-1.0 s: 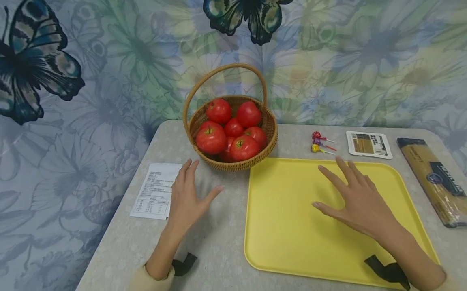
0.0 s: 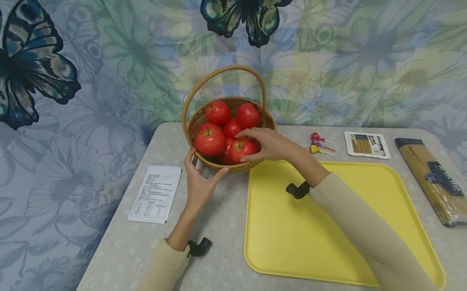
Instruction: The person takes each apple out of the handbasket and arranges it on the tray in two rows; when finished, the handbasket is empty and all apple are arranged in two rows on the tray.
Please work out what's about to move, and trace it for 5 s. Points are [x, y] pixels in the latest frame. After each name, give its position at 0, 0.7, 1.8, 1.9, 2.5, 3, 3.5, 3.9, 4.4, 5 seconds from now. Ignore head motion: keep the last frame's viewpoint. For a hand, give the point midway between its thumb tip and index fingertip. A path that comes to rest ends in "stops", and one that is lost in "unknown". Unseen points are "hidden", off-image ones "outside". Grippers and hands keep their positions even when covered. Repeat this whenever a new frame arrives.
red apple: [243, 151] [242, 147] [279, 179] stops
red apple: [209, 141] [209, 141] [209, 141] [209, 141] [209, 141] [209, 141] [209, 142] [209, 142] [214, 144] [293, 151]
right hand: [234, 150] [237, 145] [275, 180] [274, 180] [272, 166] [228, 139] [201, 144] [199, 145] [206, 145] [286, 159]

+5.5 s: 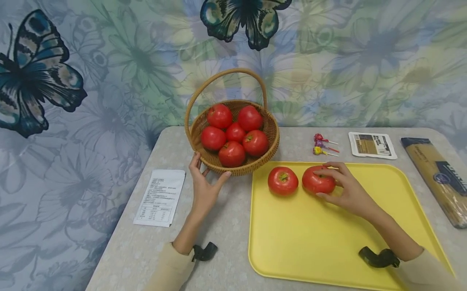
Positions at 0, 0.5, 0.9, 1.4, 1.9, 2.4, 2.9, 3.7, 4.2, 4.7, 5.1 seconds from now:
red apple: [319, 180] [304, 182] stops
red apple: [220, 116] [220, 116] [220, 116] [220, 116] [220, 116] [220, 116] [217, 116] [218, 109] [269, 119] [352, 158] [361, 182]
right hand: [310, 185] [298, 164] [255, 139] [237, 125] [220, 107] [209, 108] [208, 117] [211, 113] [266, 127] [348, 167] [357, 189]

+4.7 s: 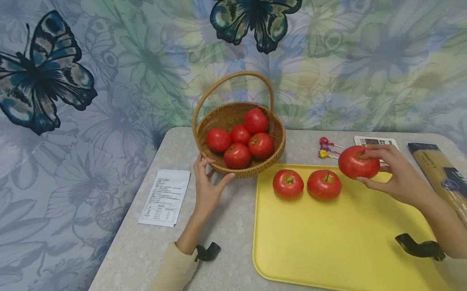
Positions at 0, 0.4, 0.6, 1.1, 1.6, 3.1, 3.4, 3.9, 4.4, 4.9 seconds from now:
red apple: [358, 162] [367, 186] stops
red apple: [237, 157] [237, 157] [237, 157] [237, 157] [237, 157] [235, 157] [235, 147] [287, 134] [388, 159] [403, 188]
right hand: [354, 171] [362, 193] [360, 196] [351, 186] [281, 153] [226, 158] [228, 148] [284, 140] [382, 165] [398, 191]

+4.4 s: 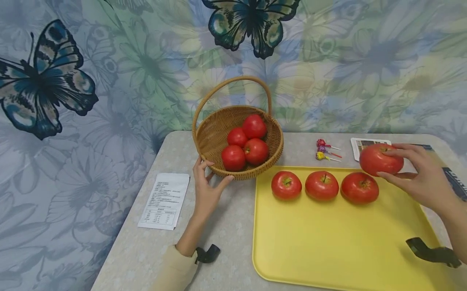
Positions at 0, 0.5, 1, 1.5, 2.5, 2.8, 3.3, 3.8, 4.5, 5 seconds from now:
red apple: [381, 160] [397, 188] [398, 189] [393, 190] stops
right hand: [376, 165] [392, 190] [390, 195] [366, 177] [244, 132] [241, 130] [239, 133] [237, 131] [237, 132] [236, 128]

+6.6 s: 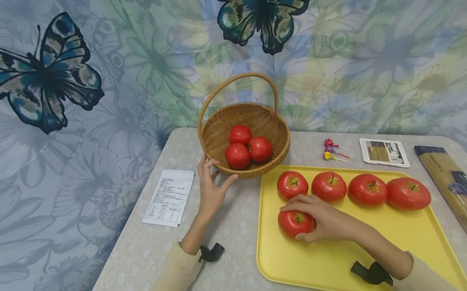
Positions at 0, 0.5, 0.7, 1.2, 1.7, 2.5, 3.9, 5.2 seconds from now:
red apple: [260, 150] [260, 150] [260, 150] [259, 149] [259, 149] [258, 143] [339, 220] [337, 223]
right hand: [283, 224] [283, 214] [278, 187] [245, 147] [245, 153] [247, 146] [334, 225] [274, 169]

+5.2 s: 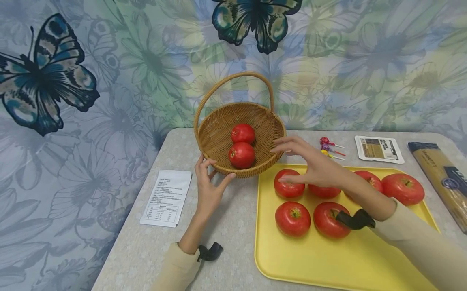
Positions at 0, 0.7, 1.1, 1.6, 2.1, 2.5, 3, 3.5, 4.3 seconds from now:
red apple: [242, 155] [240, 155] [238, 156] [237, 157] [243, 143] [281, 144] [335, 171] [376, 210] [374, 222]
right hand: [270, 168] [232, 151] [232, 155] [228, 157] [236, 142] [272, 145] [322, 173] [357, 212] [353, 225]

